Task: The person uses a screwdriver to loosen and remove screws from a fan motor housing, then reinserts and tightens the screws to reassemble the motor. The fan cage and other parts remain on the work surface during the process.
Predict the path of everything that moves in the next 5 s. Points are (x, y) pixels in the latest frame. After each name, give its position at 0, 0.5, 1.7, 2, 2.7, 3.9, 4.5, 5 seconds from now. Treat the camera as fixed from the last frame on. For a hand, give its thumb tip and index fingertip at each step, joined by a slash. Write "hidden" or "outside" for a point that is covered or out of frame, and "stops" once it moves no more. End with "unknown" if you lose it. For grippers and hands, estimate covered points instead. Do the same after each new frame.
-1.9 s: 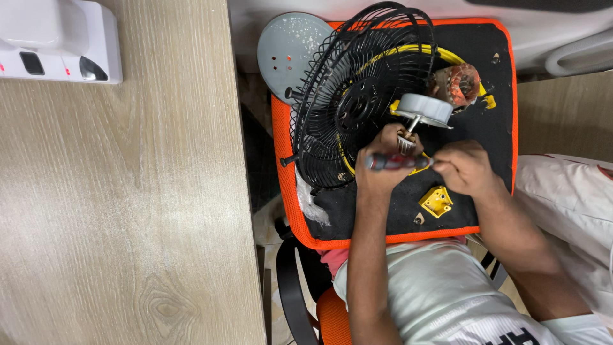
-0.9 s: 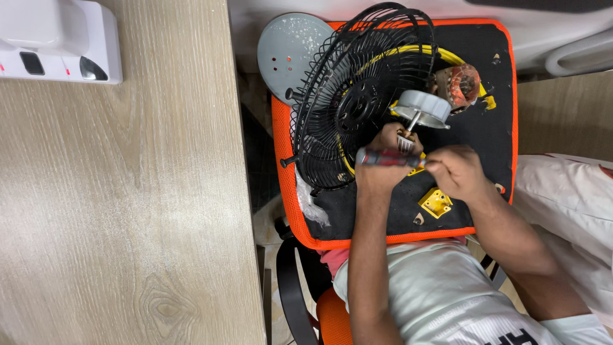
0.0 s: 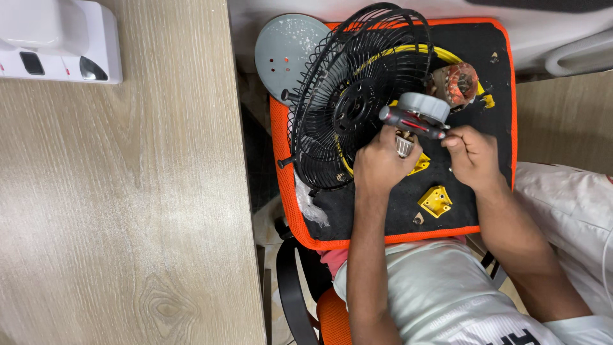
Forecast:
red and black screwdriver: (414, 124) (478, 89) (392, 107) stops
grey motor housing with rotor shaft: (423, 107) (429, 126) (455, 141) (442, 148) (436, 151) stops
left hand: (417, 140)/(394, 125) (424, 153)/(409, 136) (428, 151)/(428, 139) (416, 140)/(416, 128) (410, 148)/(406, 144) stops
right hand: (448, 137)/(448, 139) (488, 131)/(468, 140) (476, 153)/(454, 112) (452, 161)/(443, 121) (436, 168)/(435, 127) (424, 183)/(435, 125) (430, 176)/(433, 149) (423, 183)/(429, 125)

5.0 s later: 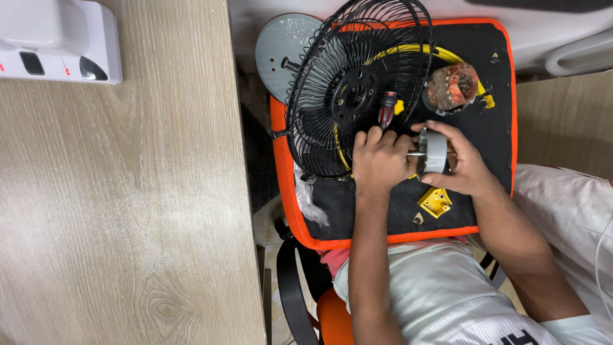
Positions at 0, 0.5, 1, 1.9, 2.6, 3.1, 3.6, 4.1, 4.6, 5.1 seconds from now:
grey motor housing with rotor shaft: (433, 152) (435, 159) (433, 162) (428, 173) (460, 171) (441, 138) (435, 139) stops
left hand: (408, 148)/(403, 147) (409, 149)/(403, 152) (411, 152)/(405, 153) (411, 149)/(413, 130) (431, 170)/(416, 133) (445, 175)/(414, 125) (443, 163)/(413, 120) (440, 165)/(412, 128) (434, 163)/(410, 127) (443, 174)/(422, 112)
right hand: (423, 183)/(429, 125) (418, 186)/(432, 148) (420, 189)/(428, 159) (454, 197)/(433, 146) (489, 190)/(471, 143) (451, 160)/(463, 117) (447, 165)/(452, 118) (441, 175)/(446, 121) (439, 172)/(446, 122) (455, 163)/(447, 116)

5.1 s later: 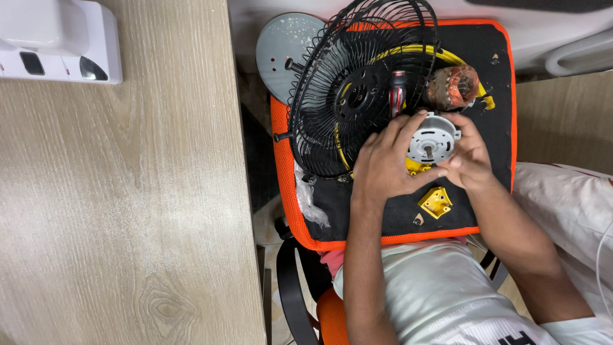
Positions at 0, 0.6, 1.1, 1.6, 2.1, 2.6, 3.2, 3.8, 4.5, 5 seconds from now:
grey motor housing with rotor shaft: (431, 140) (422, 142) (420, 145) (410, 155) (408, 151) (412, 153) (408, 160) (414, 147) (436, 131) (422, 131)
black wire fan cage: (358, 95) (358, 95) (358, 95) (358, 95) (358, 95) (358, 95) (358, 95) (358, 95) (350, 88) (342, 85)
left hand: (443, 174)/(421, 112) (441, 166)/(406, 118) (438, 165)/(406, 119) (420, 154)/(424, 135) (416, 143)/(419, 132) (420, 143)/(422, 134) (385, 126)/(386, 125) (428, 156)/(421, 117) (453, 140)/(456, 123) (435, 128)/(430, 112)
right hand: (455, 163)/(447, 115) (431, 157)/(428, 130) (409, 171)/(407, 151) (409, 172)/(405, 158) (409, 164)/(403, 152) (412, 170)/(410, 155) (415, 179)/(408, 175) (421, 156)/(410, 148) (438, 143)/(423, 127) (425, 138)/(418, 139)

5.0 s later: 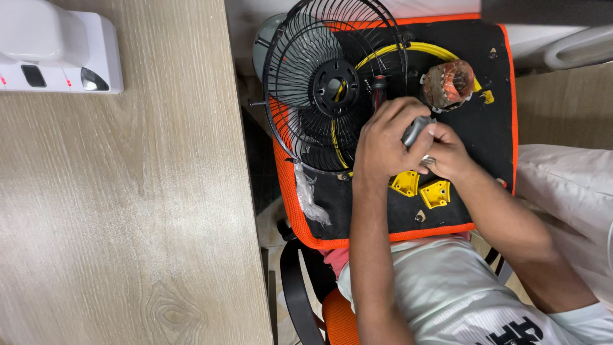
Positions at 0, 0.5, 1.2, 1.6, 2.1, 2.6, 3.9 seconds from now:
left hand: (429, 130)/(424, 113) (422, 124)/(421, 114) (417, 124)/(421, 115) (417, 126)/(422, 117) (415, 126)/(421, 118) (422, 125)/(422, 115) (431, 130)/(426, 111)
right hand: (421, 139)/(414, 140) (412, 151)/(415, 143) (424, 153)/(414, 159) (423, 160)/(414, 155) (420, 158)/(412, 156) (412, 159)/(408, 156) (425, 145)/(411, 143)

